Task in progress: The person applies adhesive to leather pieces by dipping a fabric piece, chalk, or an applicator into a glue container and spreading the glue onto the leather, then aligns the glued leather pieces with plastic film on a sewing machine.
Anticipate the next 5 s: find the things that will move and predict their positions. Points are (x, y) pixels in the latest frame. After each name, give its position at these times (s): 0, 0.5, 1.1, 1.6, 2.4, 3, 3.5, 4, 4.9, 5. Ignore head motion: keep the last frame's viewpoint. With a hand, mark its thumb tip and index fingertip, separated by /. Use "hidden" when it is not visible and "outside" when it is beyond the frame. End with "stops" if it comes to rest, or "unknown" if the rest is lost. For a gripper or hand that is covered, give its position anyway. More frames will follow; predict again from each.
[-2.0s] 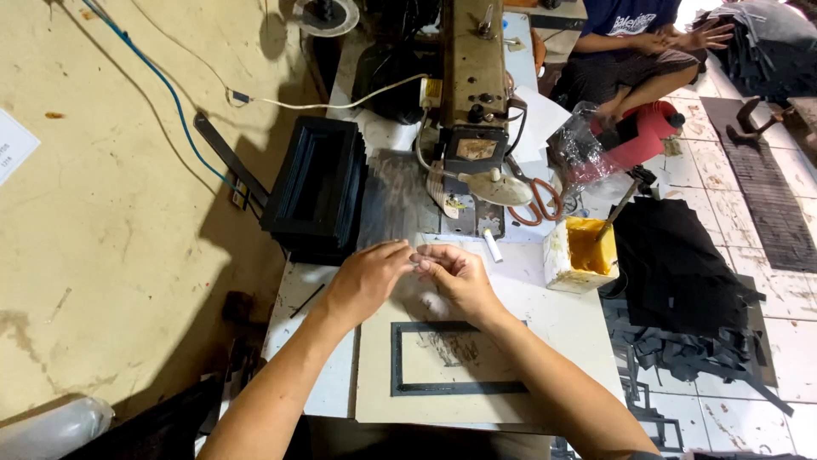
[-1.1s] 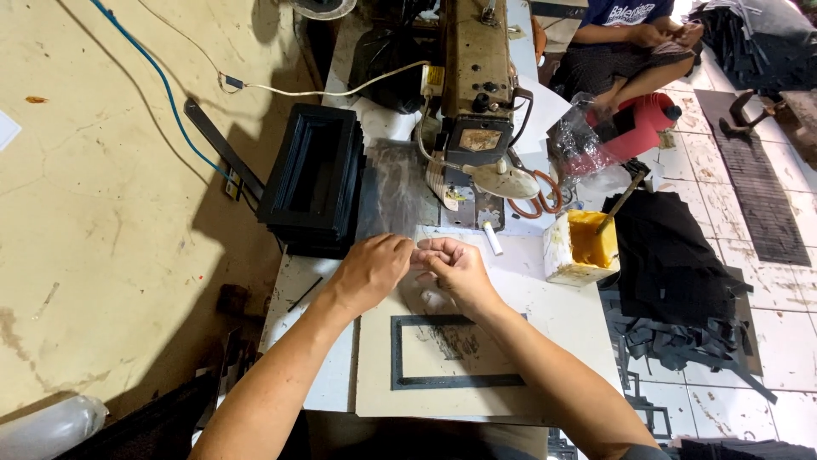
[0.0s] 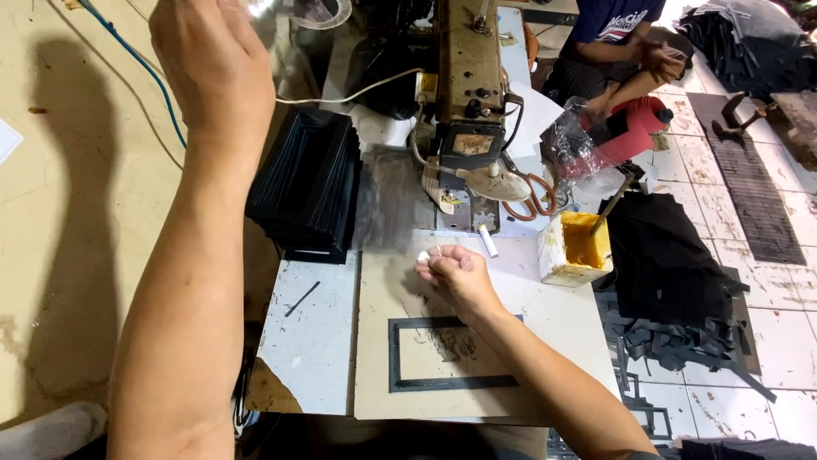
clear plastic sheet: (428, 281) (412, 326) (442, 377) (446, 383) (447, 384) (448, 382) (449, 383) (449, 386) (460, 367) (460, 367)
left hand: outside (332, 313)/(337, 302) (373, 401)/(372, 402) (384, 388)/(377, 398) (385, 391)/(377, 404) (384, 393)/(379, 401) (387, 395)/(378, 403) (385, 398)/(377, 408) (496, 428)/(498, 395) (498, 433)/(497, 397)
right hand: (433, 258)/(428, 254) (478, 345)/(467, 307) (515, 400)/(516, 402) (517, 384)/(521, 383) (515, 385)/(520, 388) (516, 383)/(522, 389) (513, 384)/(522, 393) (513, 385)/(524, 395) (517, 397)/(544, 368) (506, 403)/(534, 365)

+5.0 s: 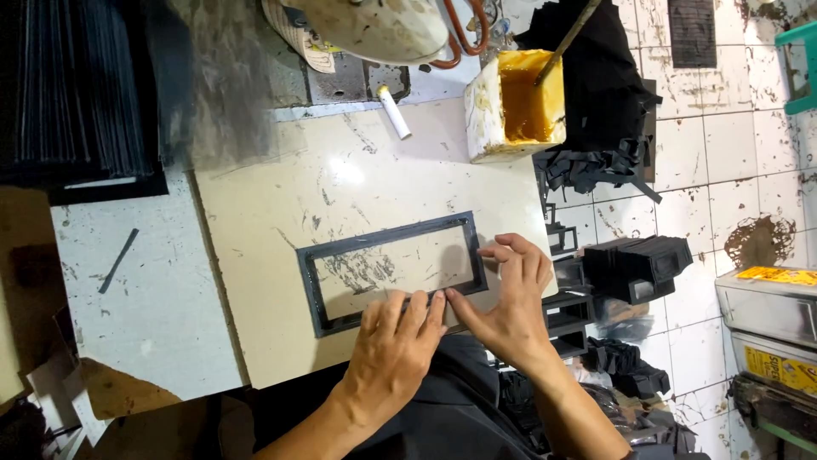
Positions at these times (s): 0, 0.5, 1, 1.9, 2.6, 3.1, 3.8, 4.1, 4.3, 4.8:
left hand: (442, 335)/(440, 298) (345, 364)/(337, 331) (343, 372)/(324, 342) (358, 286)/(350, 252) (430, 282)/(414, 240) (459, 296)/(446, 237) (402, 251)/(393, 220) (233, 267)/(223, 246) (242, 259)/(240, 237) (338, 271)/(311, 243)
right hand: (452, 295)/(486, 250) (480, 291)/(518, 246) (334, 327)/(331, 250) (386, 244)/(417, 196) (437, 236)/(473, 202) (467, 270)/(501, 226) (415, 256)/(436, 194) (458, 228)/(420, 160) (369, 279)/(393, 178) (456, 279)/(424, 203)

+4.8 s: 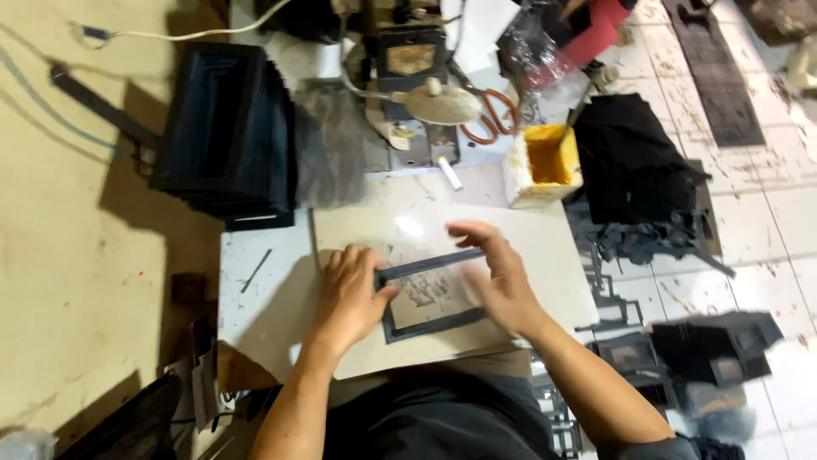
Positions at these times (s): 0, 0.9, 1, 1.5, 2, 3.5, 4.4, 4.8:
black rectangular leather frame: (437, 295) (661, 415) (657, 434) (574, 438) (538, 447) hidden hidden hidden
black rectangular leather frame: hidden hidden hidden hidden hidden (206, 125) (321, 295) (410, 273)
clear plastic sheet: (437, 295) (652, 415) (652, 432) (574, 438) (538, 447) hidden hidden hidden
white glue applicator stick: (449, 172) (449, 172) (449, 172) (449, 172) (449, 172) (457, 171) (525, 167) (518, 138)
left hand: (396, 292)/(377, 268) (500, 302)/(492, 263) (490, 303)/(486, 269) (462, 289)/(466, 271) (462, 284)/(465, 271) (215, 180)/(206, 155) (287, 243)/(281, 220) (378, 252)/(368, 217)
right hand: (478, 263)/(457, 223) (712, 453)/(717, 445) outside/(689, 454) (593, 456)/(598, 451) outside/(541, 456) (454, 180)/(465, 177) (528, 173)/(526, 157) (520, 134)/(523, 120)

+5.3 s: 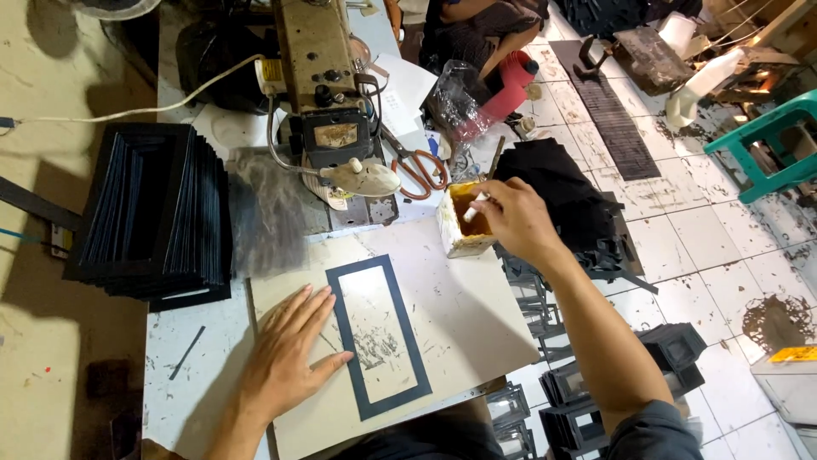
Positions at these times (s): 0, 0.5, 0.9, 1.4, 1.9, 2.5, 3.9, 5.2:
white glue applicator stick: (475, 208) (510, 225) (412, 273) (367, 252) (366, 267) (366, 314) (516, 268) (457, 293)
left hand: (349, 358)/(330, 297) (345, 342)/(333, 265) (349, 332)/(337, 255) (346, 329)/(332, 251) (346, 325)/(332, 249) (342, 315)/(328, 248) (355, 333)/(350, 283) (324, 323)/(311, 292)
right hand: (477, 203)/(477, 191) (512, 217)/(510, 211) (426, 273)/(419, 254) (372, 248)/(370, 242) (371, 264)/(371, 253) (372, 313)/(366, 303) (534, 269)/(534, 255) (469, 282)/(463, 274)

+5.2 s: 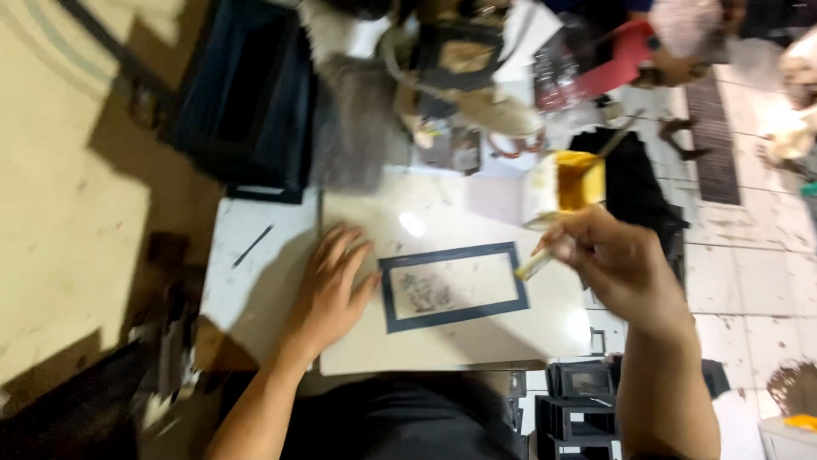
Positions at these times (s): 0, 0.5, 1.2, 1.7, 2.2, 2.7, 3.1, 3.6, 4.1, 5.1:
black rectangular leather frame: (453, 287) (453, 287) (453, 287) (453, 287) (446, 282) (429, 291) stops
white glue applicator stick: (536, 262) (404, 270) (409, 316) (468, 315) (558, 178) (548, 180) (570, 193) (450, 227) (421, 214) (421, 289)
left hand: (377, 276)/(368, 244) (379, 269)/(372, 253) (384, 270)/(373, 252) (378, 269)/(370, 246) (408, 305)/(422, 295) (394, 295)/(363, 244) (395, 276)/(387, 219) (396, 277)/(390, 214) (398, 276)/(390, 208) (398, 270)/(394, 208)
right hand: (552, 252)/(547, 244) (415, 270)/(407, 253) (416, 319)/(409, 309) (484, 324)/(476, 308) (564, 175)/(563, 166) (552, 173)/(552, 166) (578, 182)/(576, 177) (462, 223)/(459, 213) (426, 208)/(424, 203) (431, 290)/(425, 277)

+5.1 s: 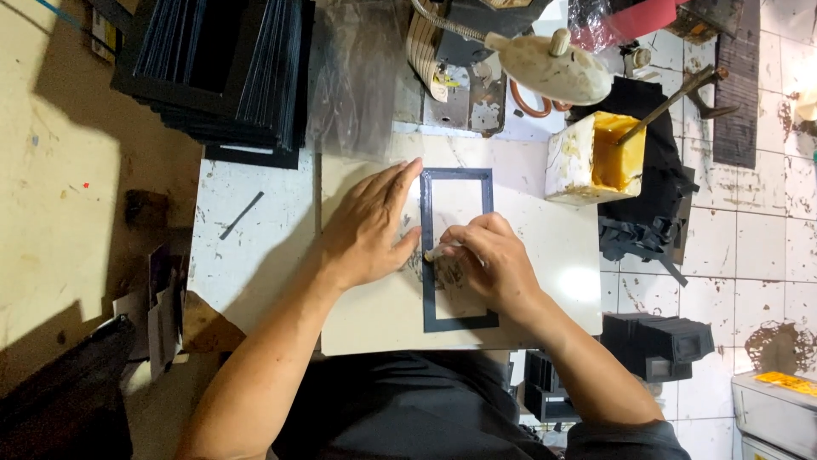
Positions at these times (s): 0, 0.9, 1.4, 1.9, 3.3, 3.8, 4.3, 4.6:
black rectangular leather frame: (458, 249) (458, 249) (433, 250) (446, 252) (474, 276) stops
white glue applicator stick: (442, 252) (475, 324) (575, 133) (588, 131) (417, 262) (417, 313) (500, 153) (488, 119)
left hand: (415, 229)/(413, 158) (414, 229)/(410, 157) (438, 321)/(440, 315) (371, 276)/(350, 242) (389, 247)/(379, 236) (389, 245)/(376, 231) (387, 227)/(375, 216) (386, 218)/(382, 203)
right hand: (452, 253)/(446, 238) (488, 332)/(480, 318) (582, 129)/(584, 117) (596, 123)/(595, 113) (432, 266)/(422, 249) (423, 324)/(417, 312) (511, 183)/(507, 163) (492, 163)/(485, 129)

